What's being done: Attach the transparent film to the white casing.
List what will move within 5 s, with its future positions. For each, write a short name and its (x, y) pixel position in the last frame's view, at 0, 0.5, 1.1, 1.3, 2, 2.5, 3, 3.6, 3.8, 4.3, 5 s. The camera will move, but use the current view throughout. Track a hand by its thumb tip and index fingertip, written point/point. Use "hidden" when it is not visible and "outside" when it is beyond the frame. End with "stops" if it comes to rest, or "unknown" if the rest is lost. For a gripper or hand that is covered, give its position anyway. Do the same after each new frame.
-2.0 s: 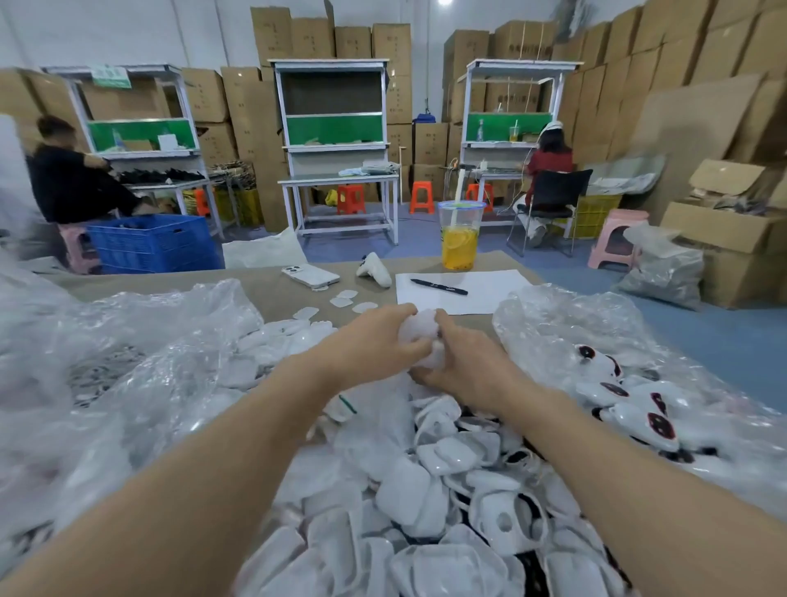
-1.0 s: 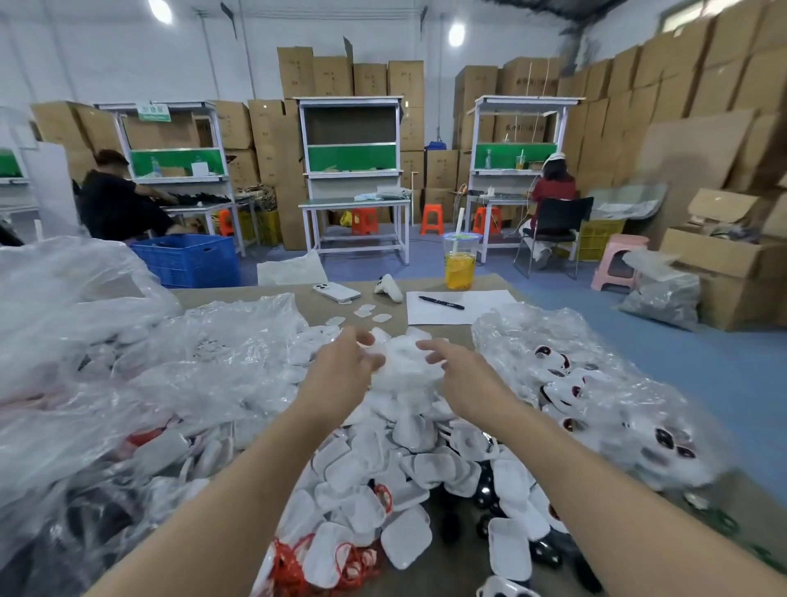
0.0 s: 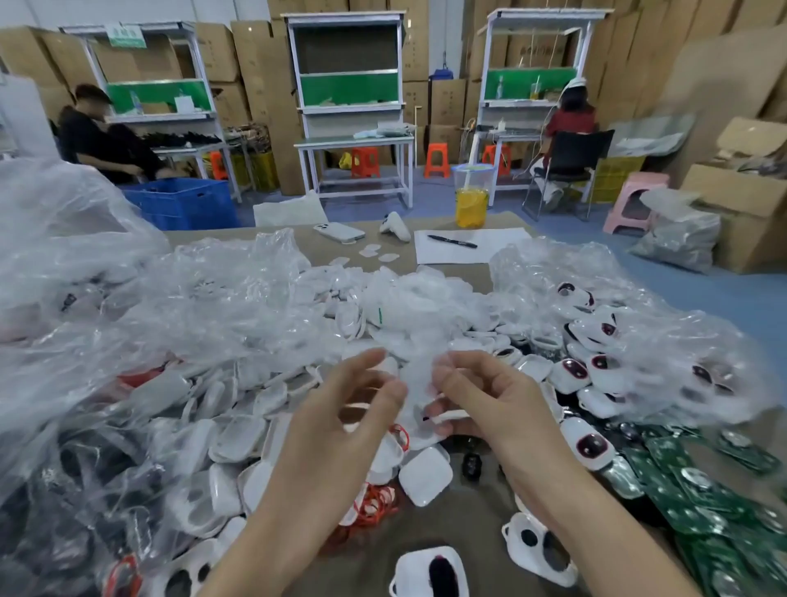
small translucent film: (421, 375) (409, 385) (409, 390) (402, 392) (412, 417) (429, 419) (433, 559) (440, 575) stops
left hand: (398, 382)/(392, 350) (389, 387)/(403, 388) (397, 393)/(392, 410) (393, 389)/(384, 412) (417, 430)/(401, 418) (420, 443)/(411, 440) (426, 580)/(413, 577) (437, 592)/(423, 589) (440, 593)/(426, 593) outside outside
right hand: (435, 367)/(431, 366) (427, 378)/(415, 378) (423, 385)/(419, 375) (406, 396)/(405, 377) (423, 400)/(404, 395) (437, 401)/(424, 378) outside/(434, 470) outside/(423, 503) outside/(439, 540) outside/(448, 560) outside/(455, 586)

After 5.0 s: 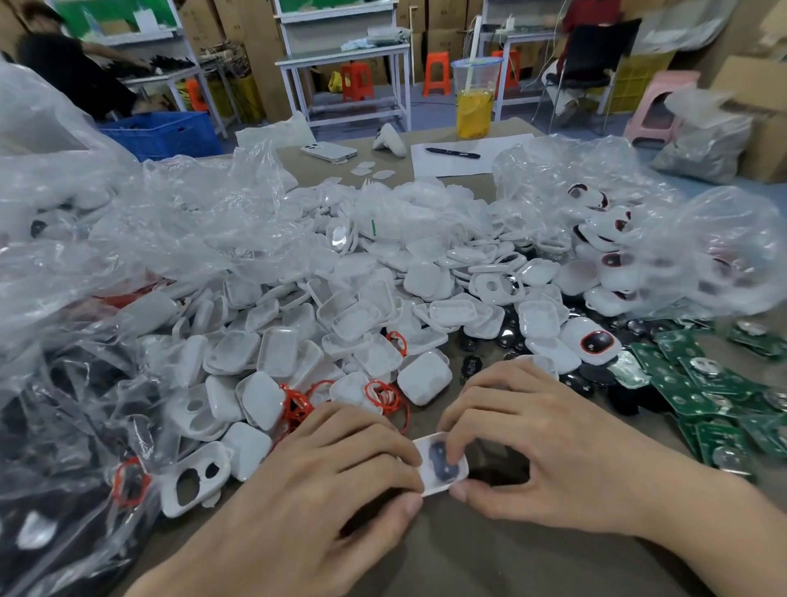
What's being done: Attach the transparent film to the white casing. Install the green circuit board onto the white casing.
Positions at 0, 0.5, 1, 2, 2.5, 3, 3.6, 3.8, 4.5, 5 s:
small translucent film: (441, 462) (443, 435) stops
white casing with loop: (437, 463) (435, 435) stops
green circuit board: hidden hidden hidden hidden hidden hidden (542, 234) (452, 278) (423, 296) (414, 298)
left hand: (422, 495)/(417, 495) (394, 409)/(399, 414) (382, 362)/(377, 349) (379, 364)/(379, 354) (384, 373)/(380, 360) (370, 353)/(376, 355) (393, 296)/(410, 301) (396, 286)/(406, 275) (385, 287)/(409, 289) (396, 300)/(408, 288)
right hand: (451, 490)/(454, 468) (449, 466)/(455, 426) (529, 338)/(511, 326) (673, 371)/(693, 340) (676, 355)/(638, 302) (656, 357)/(622, 316) (536, 244)/(531, 198) (447, 281)/(450, 240) (450, 281)/(414, 272) (432, 302)/(417, 276)

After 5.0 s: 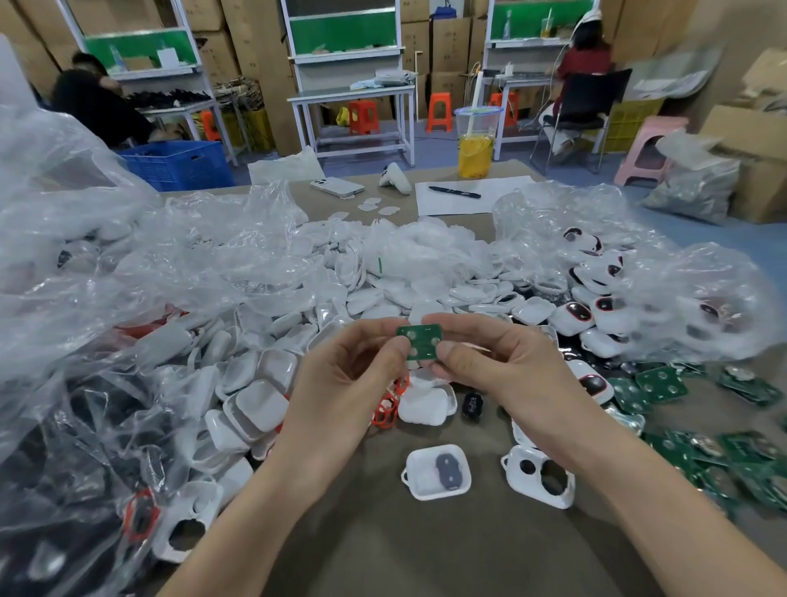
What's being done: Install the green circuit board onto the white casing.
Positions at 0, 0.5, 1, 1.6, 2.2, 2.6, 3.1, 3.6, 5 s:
green circuit board: (419, 341) (444, 350) (424, 350) (420, 354) (423, 387) (438, 459) (441, 465) stops
left hand: (402, 341)/(415, 331) (434, 368)/(444, 351) (432, 369)/(429, 353) (411, 345)/(406, 342) (415, 405)/(416, 391) (439, 482)/(438, 466) (439, 486)/(439, 473) (444, 487)/(440, 474) (436, 477)/(446, 462)
right hand: (436, 345)/(423, 320) (447, 345)/(429, 327) (444, 350)/(416, 324) (447, 347)/(428, 318) (466, 348)/(451, 327) (468, 489)/(442, 404) (458, 496)/(425, 418) (462, 503)/(437, 432) (459, 502)/(447, 475)

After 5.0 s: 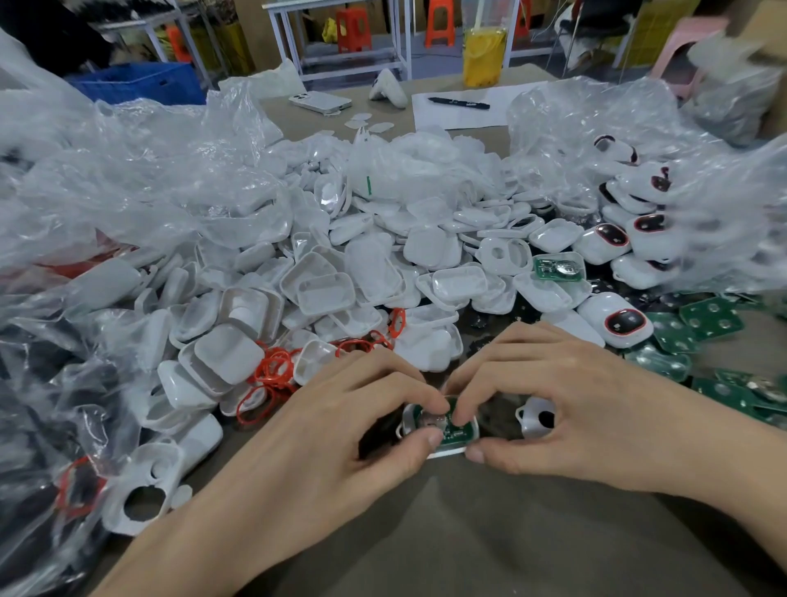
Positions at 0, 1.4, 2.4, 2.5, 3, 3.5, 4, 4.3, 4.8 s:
left hand: (440, 435)/(452, 416) (434, 428)/(434, 407) (430, 424)/(447, 419) (431, 421)/(448, 417) (426, 413)/(434, 412) (419, 434)/(431, 431) (420, 423)/(434, 404) (417, 420)/(431, 418) (382, 359)/(402, 353)
right hand: (468, 462)/(453, 430) (464, 448)/(453, 435) (470, 456)/(450, 395) (470, 459)/(451, 397) (462, 452)/(464, 433) (461, 449)/(451, 438) (463, 451)/(452, 439) (464, 452)/(452, 441) (470, 416)/(448, 410)

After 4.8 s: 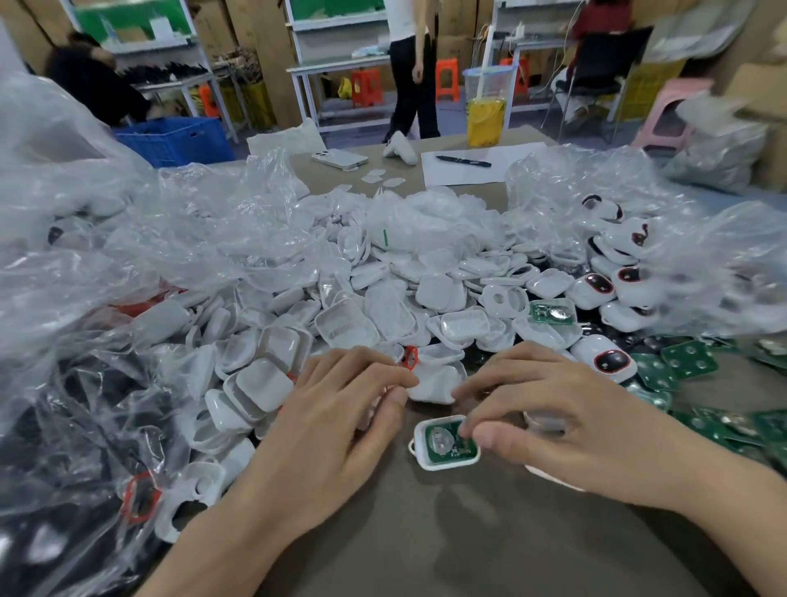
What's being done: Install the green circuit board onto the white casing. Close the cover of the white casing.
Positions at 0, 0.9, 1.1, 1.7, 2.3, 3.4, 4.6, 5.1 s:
left hand: (399, 389)/(415, 385) (369, 364)/(386, 359) (367, 364)/(387, 358) (366, 363)/(385, 358) (368, 368)/(382, 330) (375, 312)/(369, 285) (354, 385)/(366, 370) (351, 355)/(356, 366)
right hand: (474, 439)/(456, 435) (568, 326)/(555, 302) (570, 324)/(560, 304) (576, 319)/(567, 308) (481, 301)/(469, 271) (389, 304)/(401, 301) (561, 374)/(533, 352) (489, 287)/(460, 273)

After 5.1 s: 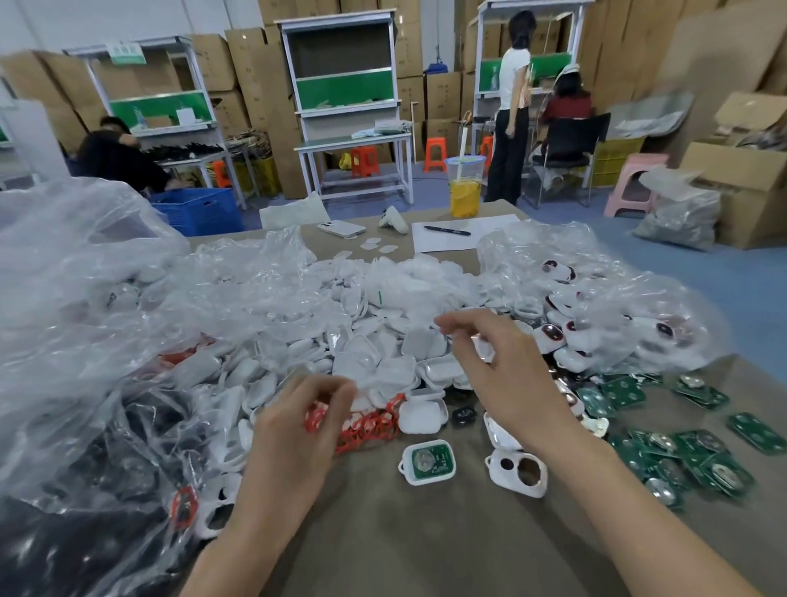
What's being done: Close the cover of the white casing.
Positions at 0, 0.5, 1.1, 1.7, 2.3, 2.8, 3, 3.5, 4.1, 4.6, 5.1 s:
white plastic cover: hidden (399, 349) (398, 350) (397, 361) (379, 392) (379, 391) (378, 390) (379, 388) (386, 396) (414, 433) (408, 453)
left hand: (353, 387)/(356, 397) (381, 354)/(387, 344) (378, 349)/(380, 348) (396, 381)/(393, 342) (377, 415)/(378, 392) (379, 411)/(379, 386) (377, 409)/(377, 385) (376, 405)/(374, 383) (384, 414)/(385, 392) (411, 459)/(418, 433) (406, 471)/(413, 452)
right hand: (456, 336)/(433, 326) (415, 343)/(413, 342) (408, 350)/(406, 340) (403, 356)/(403, 342) (452, 430)/(434, 380) (432, 484)/(424, 439) (433, 482)/(426, 443) (439, 487)/(425, 466) (438, 486)/(424, 463) (444, 493)/(426, 425) (446, 485)/(423, 427)

